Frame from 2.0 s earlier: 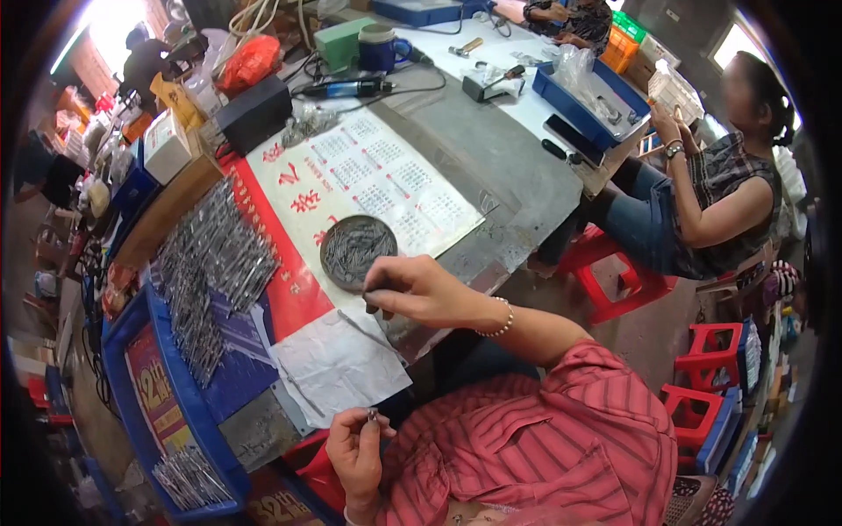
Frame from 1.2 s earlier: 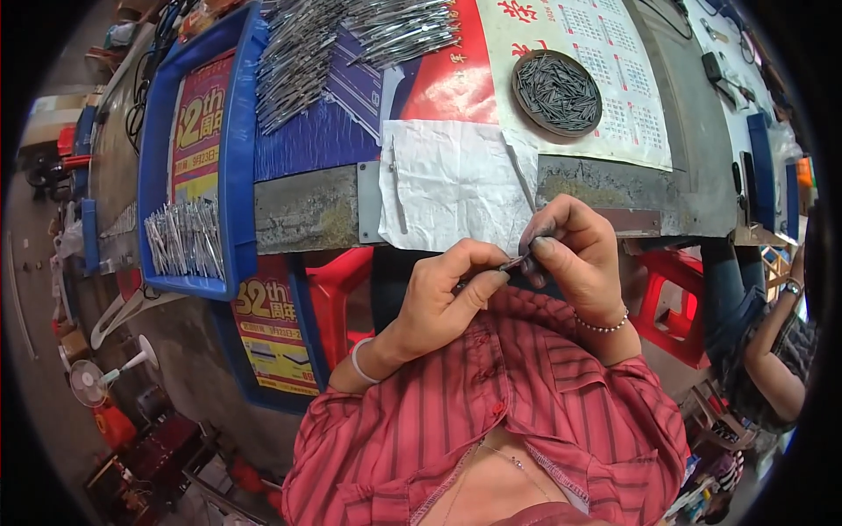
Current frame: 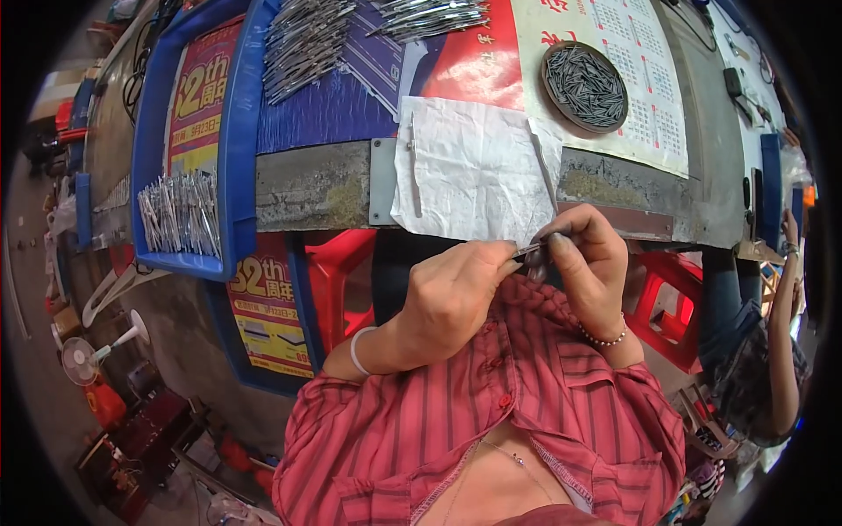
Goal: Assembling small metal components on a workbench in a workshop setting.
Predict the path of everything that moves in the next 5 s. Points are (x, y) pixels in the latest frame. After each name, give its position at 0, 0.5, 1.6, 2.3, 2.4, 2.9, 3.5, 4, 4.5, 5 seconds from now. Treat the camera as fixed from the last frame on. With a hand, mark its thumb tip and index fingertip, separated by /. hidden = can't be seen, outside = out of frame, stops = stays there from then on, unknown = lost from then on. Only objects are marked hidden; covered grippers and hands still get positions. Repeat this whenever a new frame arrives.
slim silver metal handle: (518, 252) (521, 251) (385, 74) hidden hidden hidden hidden hidden hidden hidden
slim silver metal handle: hidden hidden hidden hidden hidden hidden hidden (173, 244) (452, 253) (471, 248)
small dark gray grip pad: (541, 255) (536, 253) (596, 197) (588, 211) (596, 209) hidden hidden (619, 168) hidden hidden
left hand: (510, 270)/(507, 249) (503, 266)/(508, 248) (374, 89)/(372, 77) outside outside (211, 218)/(210, 210) (198, 207)/(191, 185) (180, 252)/(151, 225) (455, 277)/(460, 247) (475, 265)/(482, 248)
right hand: (553, 238)/(549, 235) (546, 238)/(542, 239) (604, 196)/(599, 193) (583, 205)/(589, 201) (592, 204)/(594, 200) (572, 205)/(582, 188) (558, 194)/(573, 194) (615, 172)/(620, 162) (597, 85)/(594, 81) (593, 81)/(597, 76)

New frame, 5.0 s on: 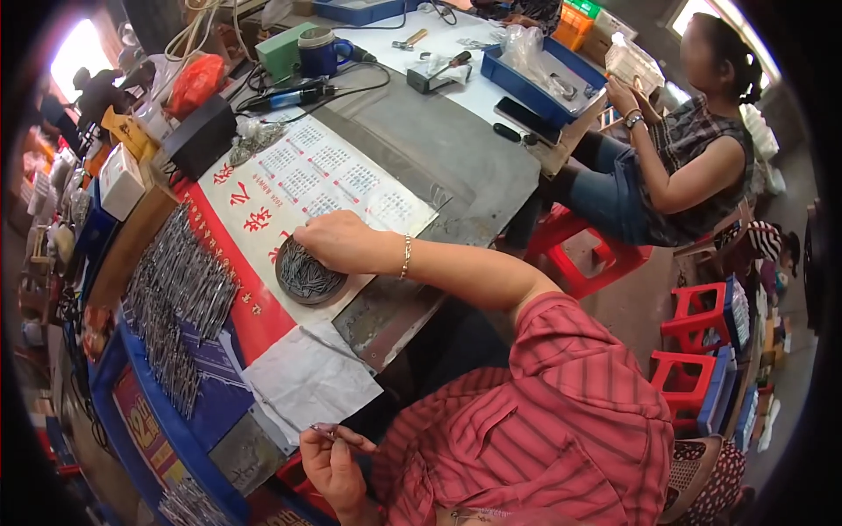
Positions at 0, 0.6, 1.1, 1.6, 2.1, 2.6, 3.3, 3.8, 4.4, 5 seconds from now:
slim silver metal handle: (325, 431) (336, 411) (341, 410) (350, 412) (359, 416) (358, 419) (358, 419) (359, 415) (347, 402) (285, 375)
small dark gray grip pad: hidden hidden (333, 379) (345, 387) (350, 391) (346, 388) (367, 394) (370, 395) (356, 387) (367, 341)
small dark metal tip: hidden hidden hidden hidden (351, 410) (351, 412) (368, 405) (367, 405) (354, 394) (291, 359)
left hand: (338, 437)/(331, 427) (339, 421)/(327, 405) (344, 423)/(340, 407) (352, 423)/(348, 411) (360, 427)/(356, 416) (359, 430)/(354, 419) (363, 432)/(345, 425) (365, 430)/(346, 421) (352, 420)/(335, 409) (285, 390)/(275, 379)
right hand: (317, 249)/(316, 243) (359, 397)/(353, 390) (326, 366)/(327, 365) (345, 383)/(340, 377) (360, 401)/(346, 393) (359, 399)/(346, 389) (369, 396)/(372, 393) (366, 402)/(375, 395) (352, 388)/(362, 386) (369, 337)/(362, 333)

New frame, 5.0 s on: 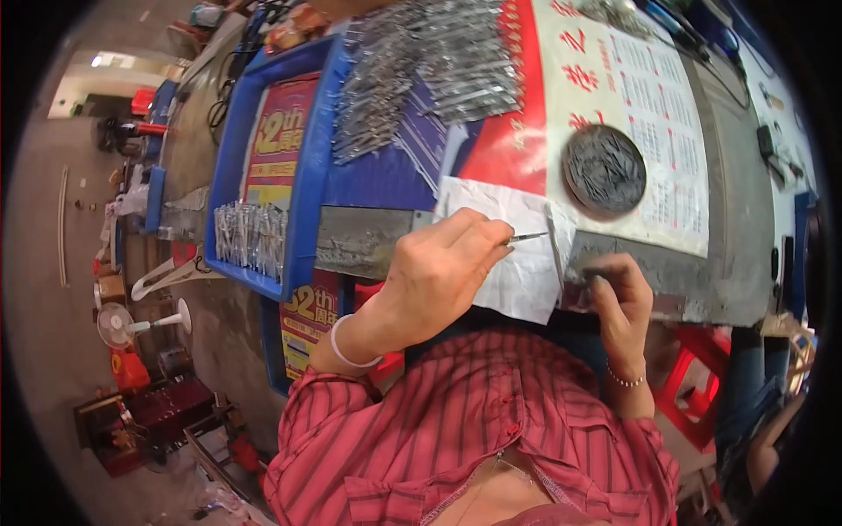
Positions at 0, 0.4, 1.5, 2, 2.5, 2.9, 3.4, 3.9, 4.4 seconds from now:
slim silver metal handle: (514, 239) (535, 296) (496, 260) hidden hidden hidden hidden hidden hidden
small dark gray grip pad: (588, 281) (557, 296) (550, 271) (617, 265) (614, 267) (623, 256) (623, 252) (610, 265) (641, 156)
small dark metal tip: (538, 234) (548, 296) (512, 259) hidden hidden hidden hidden hidden hidden
left hand: (496, 249)/(505, 234) (515, 305)/(525, 294) (474, 274)/(482, 261) (374, 41)/(373, 33) (342, 61)/(340, 55) (246, 231)/(245, 224) (263, 238)/(257, 230) (254, 239)/(247, 232) (390, 301)/(389, 272)
right hand: (593, 281)/(592, 272) (559, 292)/(556, 295) (557, 267)/(552, 265) (614, 265)/(614, 263) (611, 260)/(611, 259) (623, 252)/(621, 252) (620, 248)/(621, 249) (603, 257)/(607, 259) (638, 162)/(638, 151)

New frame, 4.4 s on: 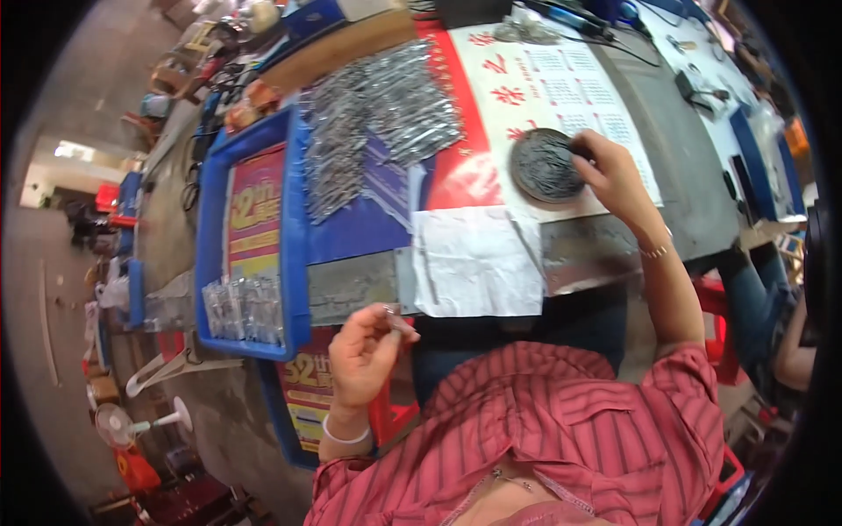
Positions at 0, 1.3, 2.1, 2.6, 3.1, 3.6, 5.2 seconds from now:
slim silver metal handle: (393, 318) (514, 322) (513, 331) (517, 328) (517, 325) (516, 323) hidden
small dark gray grip pad: (580, 153) (546, 256) (538, 300) (533, 306) (537, 311) (533, 310) hidden
left hand: (396, 335)/(391, 307) (505, 336)/(512, 321) (508, 341)/(512, 329) (508, 339)/(508, 324) (506, 340)/(506, 322) (505, 338)/(504, 321) (467, 263)/(462, 252)
right hand: (579, 158)/(577, 149) (548, 240)/(545, 243) (544, 317)/(536, 300) (535, 320)/(534, 308) (532, 318)/(542, 312) (527, 317)/(541, 317) (552, 255)/(564, 252)

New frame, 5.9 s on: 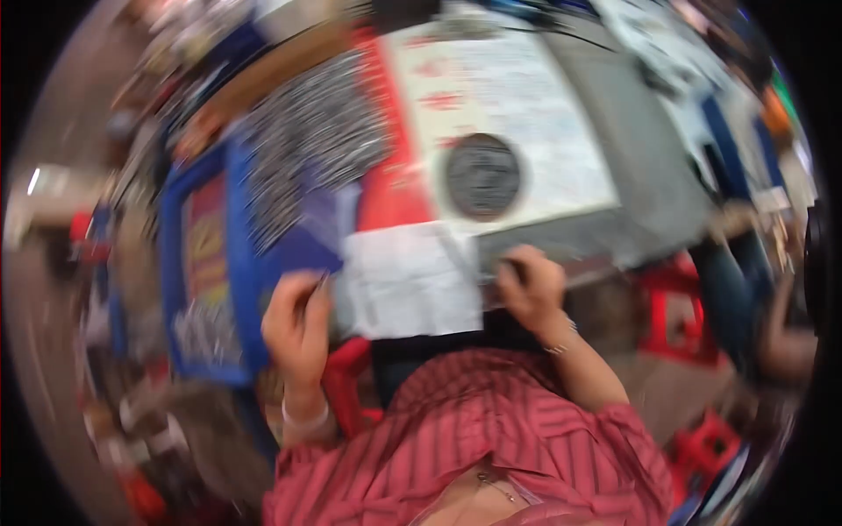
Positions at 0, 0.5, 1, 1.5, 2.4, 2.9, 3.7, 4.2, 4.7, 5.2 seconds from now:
slim silver metal handle: hidden hidden hidden hidden hidden hidden (484, 345) (479, 345) (465, 368) (444, 398)
small dark gray grip pad: (513, 270) (507, 269) hidden hidden hidden hidden (491, 263) (491, 265) (500, 263) (492, 261)
left hand: (318, 293)/(316, 283) (239, 163)/(235, 159) (248, 177)/(243, 165) (305, 212)/(298, 195) (517, 350)/(528, 338) (552, 331)/(567, 302) (469, 348)/(493, 338) (478, 344)/(493, 337) (394, 398)/(408, 384) (439, 404)/(452, 393)
right hand: (500, 269)/(507, 261) (495, 265)/(502, 263) (468, 267)/(480, 262) (459, 264)/(475, 260) (466, 257)/(481, 249) (479, 249)/(487, 246) (479, 266)/(489, 256) stops

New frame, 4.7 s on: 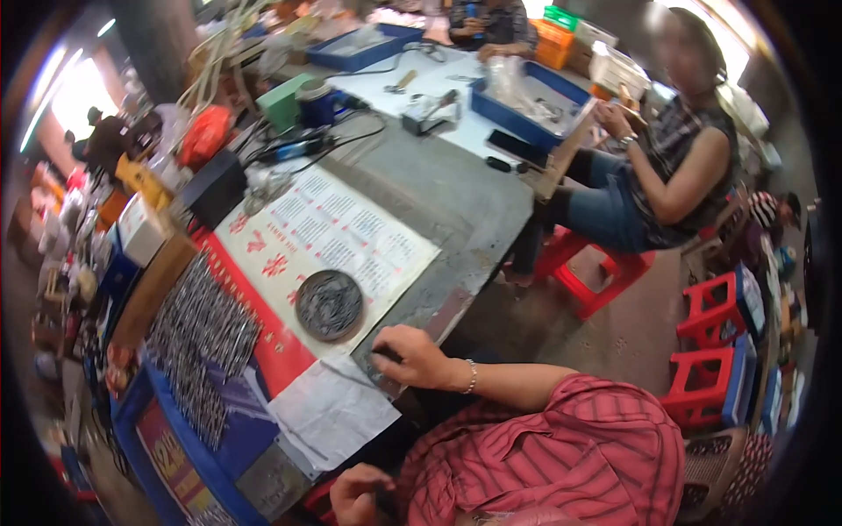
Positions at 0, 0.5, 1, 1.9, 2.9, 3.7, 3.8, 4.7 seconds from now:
slim silver metal handle: (418, 444) (410, 474) (417, 459) (427, 438) (434, 434) (445, 422) (448, 417) (417, 430)
left hand: (371, 495)/(375, 479) (410, 480)/(412, 466) (426, 465)/(429, 455) (423, 442)/(424, 432) (429, 437)/(431, 425) (441, 427)/(442, 413) (443, 423)/(444, 410) (414, 435)/(415, 423)

